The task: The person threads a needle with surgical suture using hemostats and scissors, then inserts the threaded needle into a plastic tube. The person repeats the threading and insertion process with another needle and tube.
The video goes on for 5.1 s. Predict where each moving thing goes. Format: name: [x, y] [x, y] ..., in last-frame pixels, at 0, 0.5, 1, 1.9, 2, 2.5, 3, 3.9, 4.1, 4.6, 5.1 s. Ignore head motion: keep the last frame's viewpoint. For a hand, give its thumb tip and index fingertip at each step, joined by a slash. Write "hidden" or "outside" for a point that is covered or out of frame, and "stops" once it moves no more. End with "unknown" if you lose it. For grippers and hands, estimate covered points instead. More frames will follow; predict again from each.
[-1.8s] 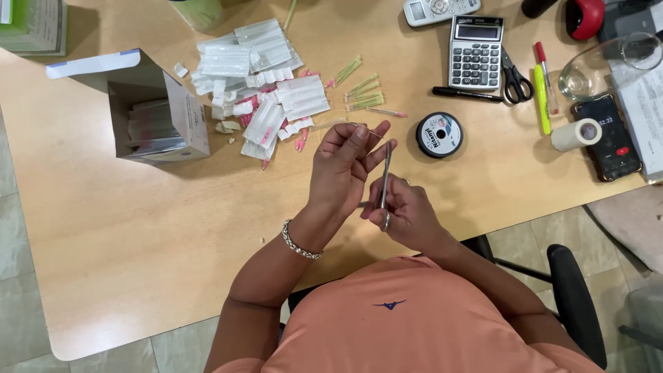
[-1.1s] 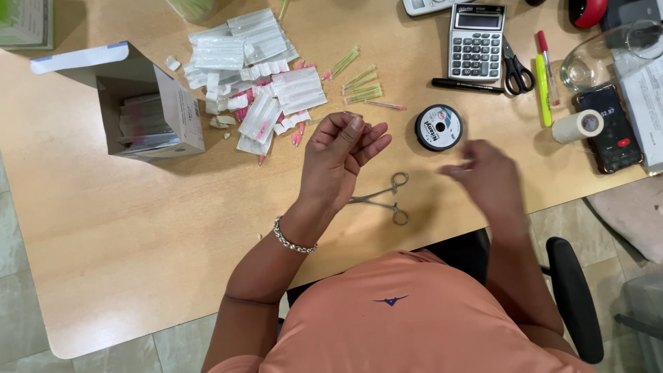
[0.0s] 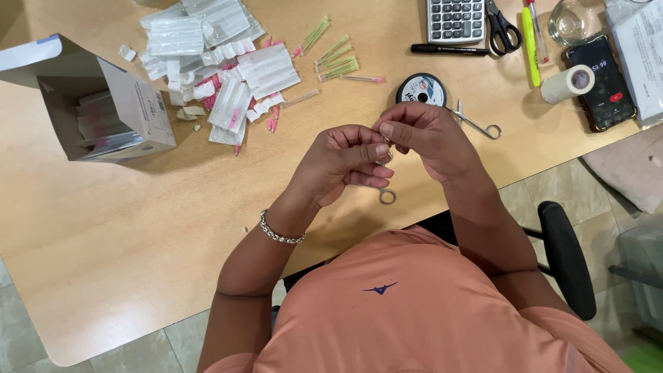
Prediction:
steel hemostat clamp: [375, 190] [375, 190] [375, 190] [359, 189] [363, 195] [361, 191] [370, 187] [387, 149] stops
thin needle with green suture: [386, 140] [388, 133] [387, 131] [371, 141] [369, 138] [353, 114] [354, 118] [379, 131] stops
left hand: [387, 149]/[386, 146] [388, 149]/[387, 147] [388, 152]/[386, 149] [368, 132]/[370, 130] [365, 130]/[367, 128] [355, 120]/[357, 118] [354, 117]/[353, 112] [374, 139]/[374, 129] [376, 139]/[377, 127] stops
right hand: [383, 127]/[380, 123] [386, 120]/[391, 122] [390, 113]/[394, 116] [390, 191]/[382, 172] [386, 203]/[379, 175] [394, 202]/[380, 181] [380, 200]/[389, 181] [430, 187]/[380, 193] [431, 184]/[380, 193] [420, 185]/[386, 195] [393, 180]/[392, 197]

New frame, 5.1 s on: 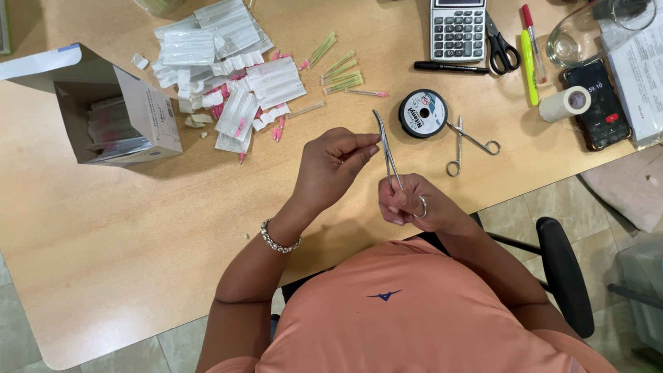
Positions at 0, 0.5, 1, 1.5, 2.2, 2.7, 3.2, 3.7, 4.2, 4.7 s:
steel hemostat clamp: [390, 162] [391, 170] [389, 163] [386, 164] [387, 164] [386, 165] [391, 180] [395, 183] stops
thin needle with green suture: [380, 139] [363, 123] [381, 143] [378, 145] [382, 145] [379, 145] [374, 139] [375, 152] stops
left hand: [374, 148]/[377, 135] [360, 132]/[365, 124] [374, 150]/[379, 144] [372, 150]/[376, 143] [377, 152]/[379, 145] [374, 151]/[376, 143] [369, 150]/[370, 141] [373, 161]/[374, 151] stops
right hand: [393, 191]/[392, 207] [424, 206]/[383, 212] [428, 191]/[384, 208] [398, 193]/[393, 210] [424, 186]/[378, 208] [405, 194]/[389, 212] [393, 228]/[394, 222] [392, 231]/[408, 222] stops

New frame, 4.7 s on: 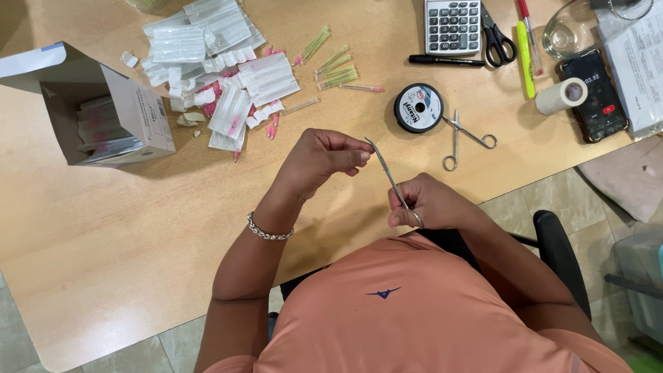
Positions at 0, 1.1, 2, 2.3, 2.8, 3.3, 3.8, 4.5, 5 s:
steel hemostat clamp: [392, 179] [365, 195] stops
thin needle with green suture: [371, 148] [340, 121] [363, 138] [350, 117] [361, 137] [360, 133] [357, 127] [378, 158] [372, 132]
left hand: [368, 158]/[369, 147] [337, 130]/[341, 117] [362, 150]/[368, 142] [350, 128]/[355, 103] [360, 153]/[368, 120] [361, 148]/[368, 116] [359, 143]/[361, 109] [376, 169]/[385, 146] [371, 147]/[371, 127]
right hand: [385, 224]/[403, 219] [388, 206]/[385, 180] [376, 118]/[376, 120] [359, 146]/[364, 149] [370, 138]/[375, 138] [369, 153]/[373, 154] [371, 132]/[372, 134] [393, 121]/[393, 125] [387, 128]/[387, 133]

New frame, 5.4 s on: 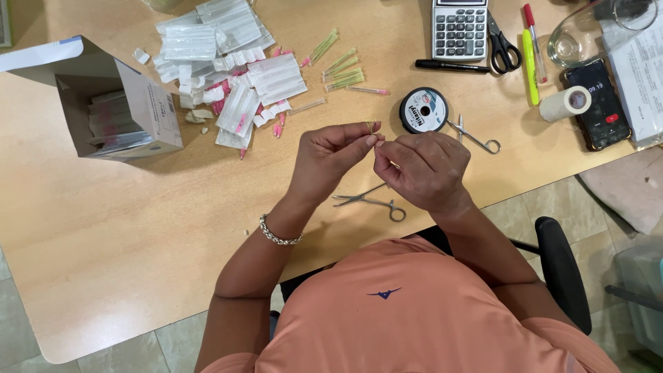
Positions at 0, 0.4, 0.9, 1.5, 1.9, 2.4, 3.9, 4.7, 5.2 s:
thin needle with green suture: [374, 132] [370, 151] [369, 162] [373, 146] hidden hidden [411, 165] [402, 173] [397, 175]
clear plastic needle tube: [308, 106] [308, 106] [308, 106] [308, 106] [308, 106] [308, 106] hidden [396, 177] [393, 176]
left hand: [374, 139]/[375, 123] [372, 160]/[374, 146] [367, 173]/[364, 139] [368, 152]/[361, 131] [372, 157]/[366, 137] [393, 181]/[390, 162] [367, 139]/[370, 131] [390, 175]/[388, 180] [390, 175]/[389, 175]
right hand: [389, 139]/[385, 149] [382, 164]/[376, 134] [369, 164]/[376, 159] [380, 141]/[382, 144] [364, 166]/[363, 142] [400, 186]/[403, 177] [417, 165]/[421, 164] [408, 169]/[413, 173] [403, 173]/[405, 171]

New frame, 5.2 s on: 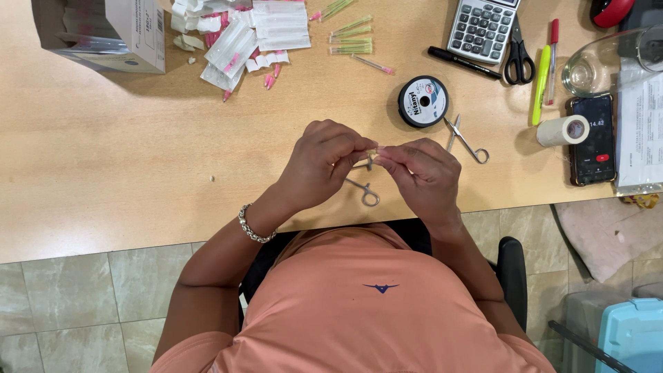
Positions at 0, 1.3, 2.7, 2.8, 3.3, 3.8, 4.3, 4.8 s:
left hand: [367, 152]/[367, 152] [371, 171]/[372, 171] [379, 166]/[382, 160] [381, 166]/[384, 161] [381, 163]/[384, 156] [372, 161]/[381, 156] [366, 151]/[376, 139] [339, 8]/[334, 26]
right hand: [381, 153]/[384, 152] [373, 180]/[375, 159] [375, 170]/[385, 156] [382, 167]/[389, 158] [380, 165]/[386, 157] [379, 161]/[387, 153] [378, 144]/[382, 139] [382, 147]/[381, 141]

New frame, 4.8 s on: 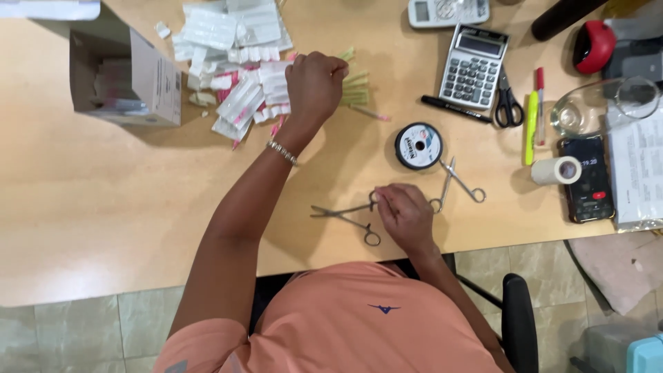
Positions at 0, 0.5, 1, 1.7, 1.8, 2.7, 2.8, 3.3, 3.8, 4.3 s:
black spool of green line: [418, 145] [418, 145] [418, 145] [418, 145] [418, 145] [403, 174] [405, 184] [413, 202] [453, 202] [464, 202]
hypodermic needle with pink hub: [380, 117] [382, 121] hidden hidden hidden hidden hidden [385, 216] stops
left hand: [337, 69]/[332, 86] [381, 121]/[374, 117] [373, 199]/[375, 193] [315, 176]/[314, 172] [318, 173]/[317, 166] [364, 209]/[366, 179] [375, 220]/[380, 185] [373, 213]/[372, 207] [312, 195]/[312, 193] [263, 164]/[261, 169]
right hand: [379, 194]/[378, 188] [377, 192]/[378, 188] [392, 193]/[388, 194] [436, 199]/[440, 199] [411, 191]/[416, 191] [379, 214]/[435, 152] [380, 221]/[440, 165] [417, 220]/[446, 187] [470, 207]/[484, 186] [470, 206]/[486, 185]

